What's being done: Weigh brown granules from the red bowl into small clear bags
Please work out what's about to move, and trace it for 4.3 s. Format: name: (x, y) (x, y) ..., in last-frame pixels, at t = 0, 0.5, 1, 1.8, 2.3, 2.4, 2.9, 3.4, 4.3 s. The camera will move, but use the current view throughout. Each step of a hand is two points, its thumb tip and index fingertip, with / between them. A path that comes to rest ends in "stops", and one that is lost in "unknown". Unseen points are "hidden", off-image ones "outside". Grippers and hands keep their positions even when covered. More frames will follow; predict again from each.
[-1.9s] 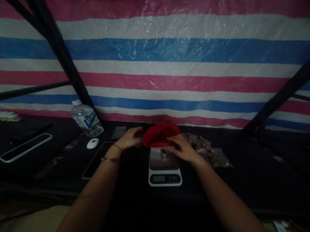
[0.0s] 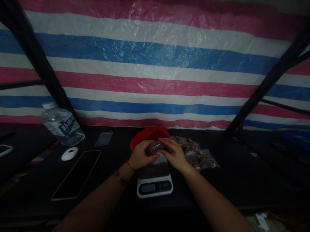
small clear measuring cup: (159, 146) (159, 144) (155, 156) (154, 159) stops
small clear zip bag: (153, 149) (151, 147) (138, 143) (149, 138) (155, 140) (155, 139) (154, 143) (153, 147) (152, 147)
left hand: (159, 156)/(157, 143) (157, 152)/(156, 139) (132, 133)/(143, 132) (144, 143)/(150, 139) (152, 145)/(152, 141) (152, 144)/(152, 138) (150, 142)/(151, 140) (148, 141)/(148, 140) (148, 141)/(148, 140)
right hand: (160, 150)/(158, 140) (162, 148)/(161, 139) (157, 162)/(151, 151) (157, 135)/(155, 135) (160, 138)/(159, 138) (161, 138)/(160, 138) (159, 140)/(157, 139) stops

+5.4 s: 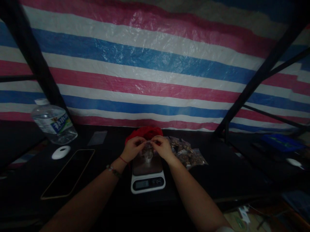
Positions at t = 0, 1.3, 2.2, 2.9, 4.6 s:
red bowl with red plastic liner: (144, 136) (145, 138) (146, 139) (146, 139) (153, 137)
small clear zip bag: (148, 150) (159, 134) (177, 140) (177, 140) hidden
left hand: (146, 143)/(146, 143) (130, 132)/(132, 132) (136, 139)/(136, 139) (134, 134)/(134, 134) (139, 137)/(146, 137)
right hand: (151, 142)/(150, 143) (167, 131)/(167, 131) (163, 137)/(159, 136) (162, 135)/(160, 132) (170, 134)/(164, 130)

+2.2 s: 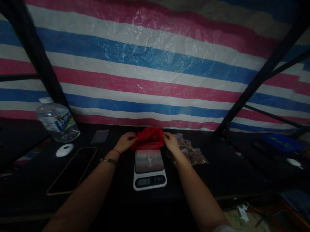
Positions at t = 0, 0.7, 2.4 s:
left hand: (138, 138)/(138, 137) (136, 133)/(136, 132) (141, 135)/(147, 135)
right hand: (164, 135)/(160, 134) (163, 133)/(161, 131) (171, 133)/(165, 128)

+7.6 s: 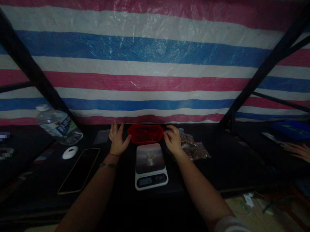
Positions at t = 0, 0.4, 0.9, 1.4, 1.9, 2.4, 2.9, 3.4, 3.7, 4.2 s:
small clear zip bag: hidden hidden (174, 134) (173, 129) (164, 130) (152, 133) (148, 134) (148, 136) (149, 138) (151, 136)
left hand: (130, 135)/(123, 123) (131, 135)/(131, 134) (130, 136)/(132, 126) (151, 162)/(155, 146) (154, 162)/(158, 146) (146, 133)/(148, 129) (148, 133)/(149, 133) (149, 136)/(149, 136) (149, 137)/(151, 137) (147, 137)/(147, 140)
right hand: (165, 133)/(163, 133) (167, 134)/(162, 128) (173, 136)/(175, 129) (176, 132)/(174, 124) (166, 132)/(165, 127) (154, 138)/(156, 129) (150, 135)/(148, 133) (149, 139)/(147, 135) (151, 137)/(148, 137) (156, 134)/(156, 138)

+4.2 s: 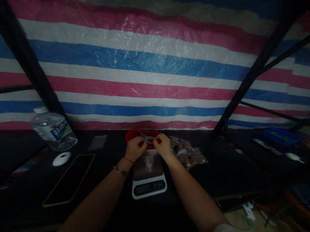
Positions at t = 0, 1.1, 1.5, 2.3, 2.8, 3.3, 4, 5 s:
small clear zip bag: (150, 140) (158, 128) (159, 127) (152, 134) (148, 141) (151, 140) (149, 139) (150, 134)
left hand: (145, 142)/(145, 144) (144, 146)/(146, 146) (146, 147)/(146, 148) (143, 140)/(143, 140) (144, 140)/(145, 139) (143, 138)/(144, 134) (144, 141)/(146, 138) (142, 138)/(140, 129)
right hand: (155, 139)/(155, 143) (163, 132)/(163, 132) (164, 132)/(165, 131) (159, 134)/(159, 131) (154, 138)/(152, 134) (157, 136)/(155, 135) (154, 136)/(153, 136) (158, 134)/(157, 133)

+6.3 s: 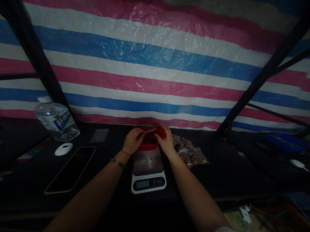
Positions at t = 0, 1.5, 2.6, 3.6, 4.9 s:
small clear zip bag: (150, 134) (123, 153) (120, 149) stops
small clear zip bag: hidden (164, 127) (147, 136) (151, 136) (152, 137)
left hand: (144, 134)/(145, 134) (124, 145)/(123, 144) (150, 137)/(149, 139) (148, 139)/(147, 143) (144, 136)/(147, 129)
right hand: (156, 134)/(159, 126) (171, 127)/(168, 124) (148, 141)/(147, 137) (156, 137)/(155, 139) (158, 134)/(155, 133)

